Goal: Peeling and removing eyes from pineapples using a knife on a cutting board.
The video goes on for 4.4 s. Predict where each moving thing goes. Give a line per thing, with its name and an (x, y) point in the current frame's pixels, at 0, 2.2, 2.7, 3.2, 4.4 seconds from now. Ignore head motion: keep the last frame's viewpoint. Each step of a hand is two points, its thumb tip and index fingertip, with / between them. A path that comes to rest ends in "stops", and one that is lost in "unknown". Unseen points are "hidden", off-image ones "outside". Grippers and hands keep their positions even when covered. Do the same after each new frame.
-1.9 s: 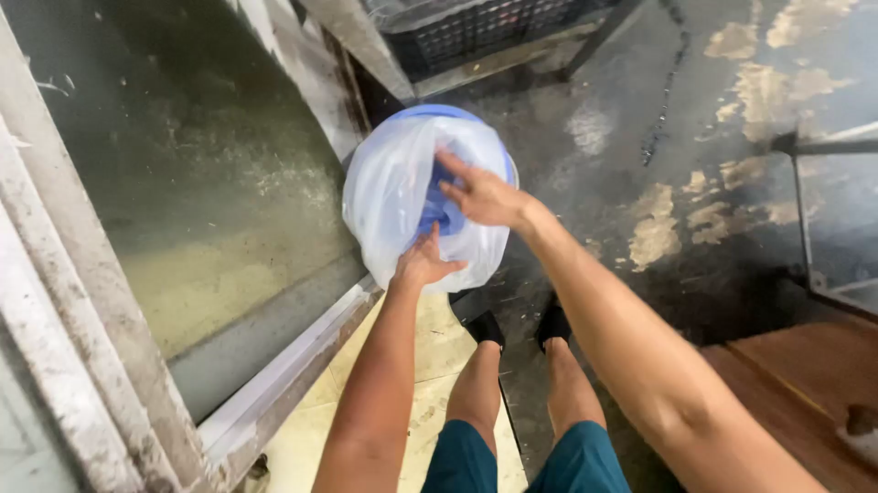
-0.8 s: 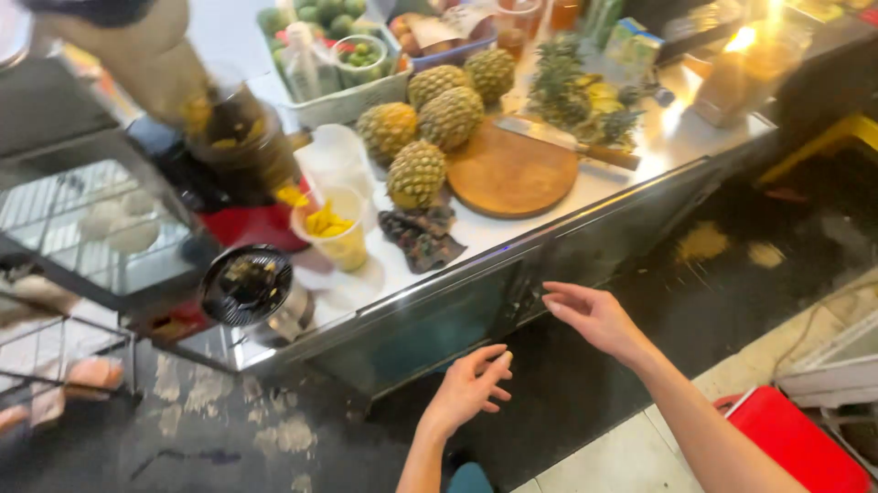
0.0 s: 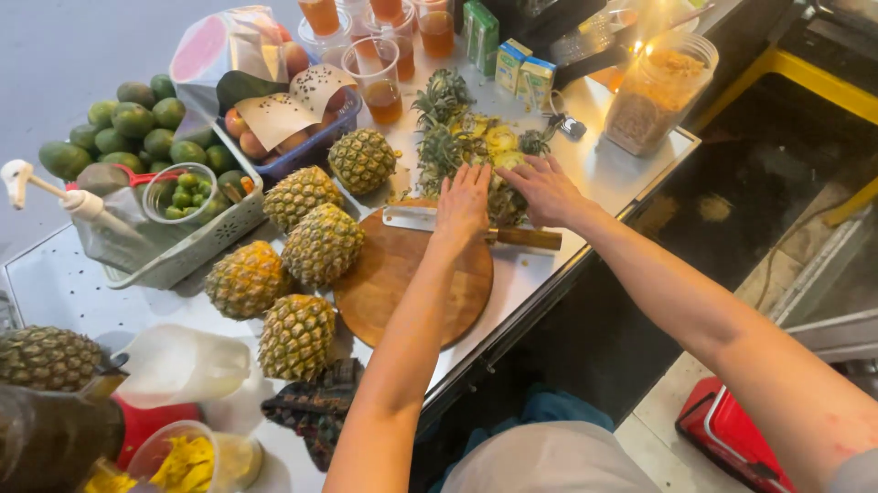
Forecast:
bunch of leafy pineapple crowns: (446, 155) (350, 279) outside outside outside
bunch of pineapple tops and yellow peel: (510, 192) hidden outside outside hidden
left hand: (479, 209)/(487, 166) (330, 320)/(329, 296) outside outside outside

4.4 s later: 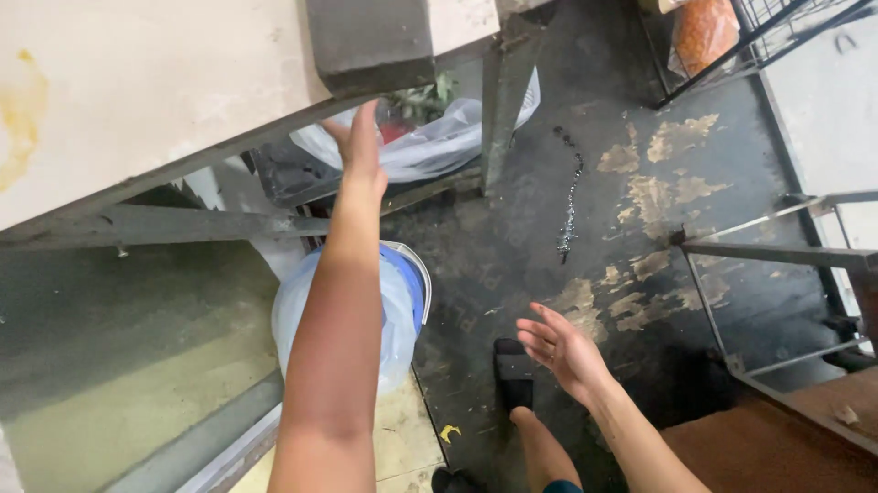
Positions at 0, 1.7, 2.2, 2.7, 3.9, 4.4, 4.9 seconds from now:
right hand: (545, 314)/(534, 304) (409, 314)/(439, 277) outside unknown

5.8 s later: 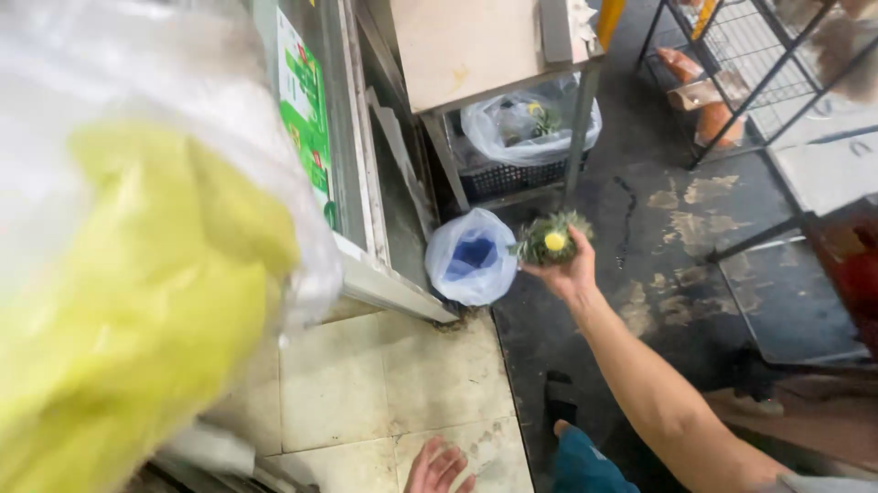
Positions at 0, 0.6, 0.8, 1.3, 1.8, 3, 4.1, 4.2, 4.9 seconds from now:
single pineapple crown: (551, 240) (542, 119) (542, 119) hidden hidden hidden hidden hidden hidden
left hand: (428, 452)/(438, 439) (489, 352)/(497, 337) (604, 359)/(604, 333) outside outside unknown
right hand: (569, 227)/(546, 220) (553, 246)/(554, 232) (655, 321)/(652, 280) outside unknown

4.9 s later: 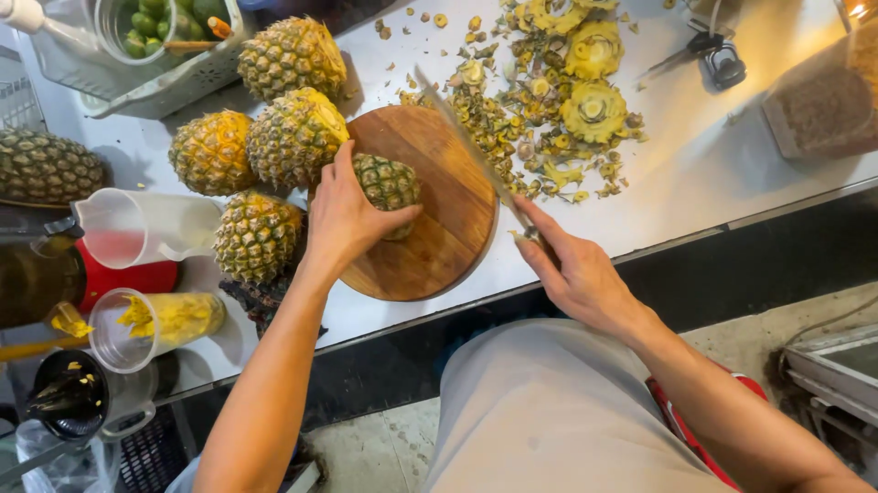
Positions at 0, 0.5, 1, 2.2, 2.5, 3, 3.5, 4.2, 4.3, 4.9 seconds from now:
wooden-handled knife: (483, 164) (455, 198) (475, 209) (440, 186) (433, 179) (444, 194) (527, 162) (486, 208) (456, 183) (463, 205)
greenish crownless pineapple: (381, 193) (419, 193) (425, 192) (415, 204) (408, 206) (393, 209) (363, 201) (419, 193) (416, 193) (401, 201)
left hand: (415, 215)/(351, 142) (452, 230)/(391, 154) (462, 221)/(399, 150) (448, 227)/(392, 165) (441, 230)/(386, 169) (416, 226)/(380, 168) (379, 198)/(323, 175) (459, 208)/(395, 157) (454, 211)/(393, 160) (431, 208)/(381, 165)
right hand: (520, 248)/(513, 200) (511, 263)/(497, 233) (528, 273)/(511, 244) (492, 243)/(483, 213) (483, 232)/(473, 208) (492, 244)/(479, 222) (540, 205)/(535, 194) (535, 270)/(523, 246) (508, 247)/(495, 222) (514, 263)/(501, 239)

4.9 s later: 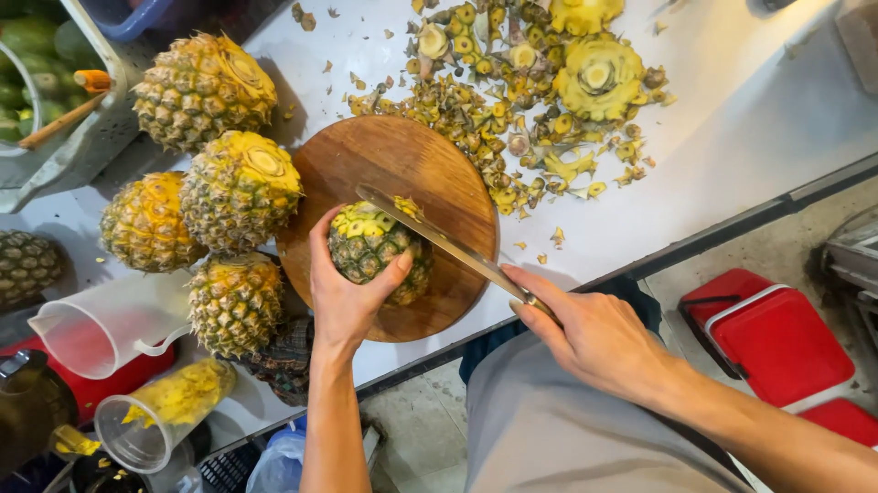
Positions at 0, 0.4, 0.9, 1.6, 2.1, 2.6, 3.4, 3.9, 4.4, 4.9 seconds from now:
wooden-handled knife: (453, 248) (430, 238) (421, 224) (468, 274) (398, 219) (547, 116) (652, 143) (710, 116) (753, 104) (573, 273)
greenish crownless pineapple: (379, 251) (371, 253) (408, 249) (385, 265) (386, 268) (337, 272) (351, 287) stops
left hand: (416, 259)/(345, 209) (398, 264)/(349, 206) (456, 275)/(364, 211) (408, 293)/(361, 224) (407, 299)/(361, 226) (384, 292)/(246, 269) (550, 172)/(605, 79) (764, 178)/(754, 82) (535, 104)/(538, 118) (403, 435)/(411, 434)
right hand: (528, 311)/(507, 272) (503, 296)/(483, 262) (501, 292)/(483, 248) (550, 342)/(529, 295) (470, 280)/(461, 243) (594, 188)/(581, 181) (728, 208)/(784, 68) (786, 146)/(746, 203) (805, 152)/(749, 166) (642, 330)/(595, 314)

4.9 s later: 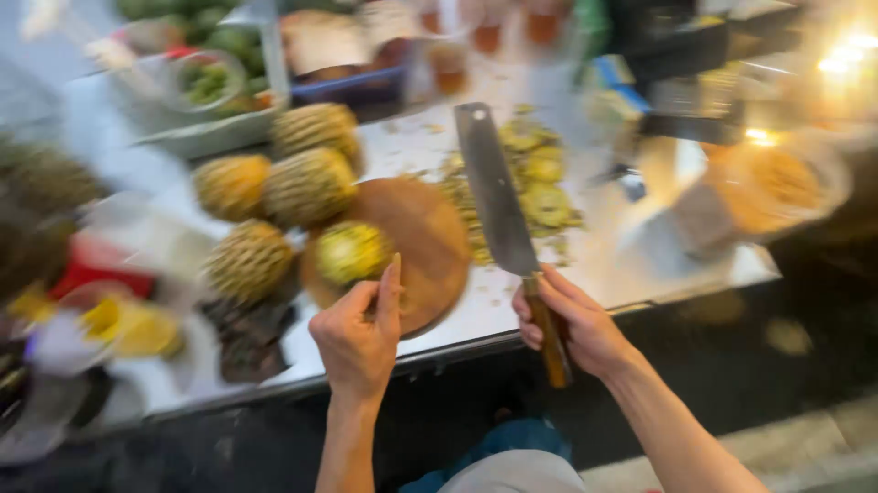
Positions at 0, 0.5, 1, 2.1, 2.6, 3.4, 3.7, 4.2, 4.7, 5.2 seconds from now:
wooden-handled knife: (510, 240) outside outside outside outside outside outside outside outside outside
left hand: (393, 273)/(389, 295) outside outside outside outside outside outside outside outside outside
right hand: (543, 284)/(519, 276) outside outside outside outside outside outside outside outside outside

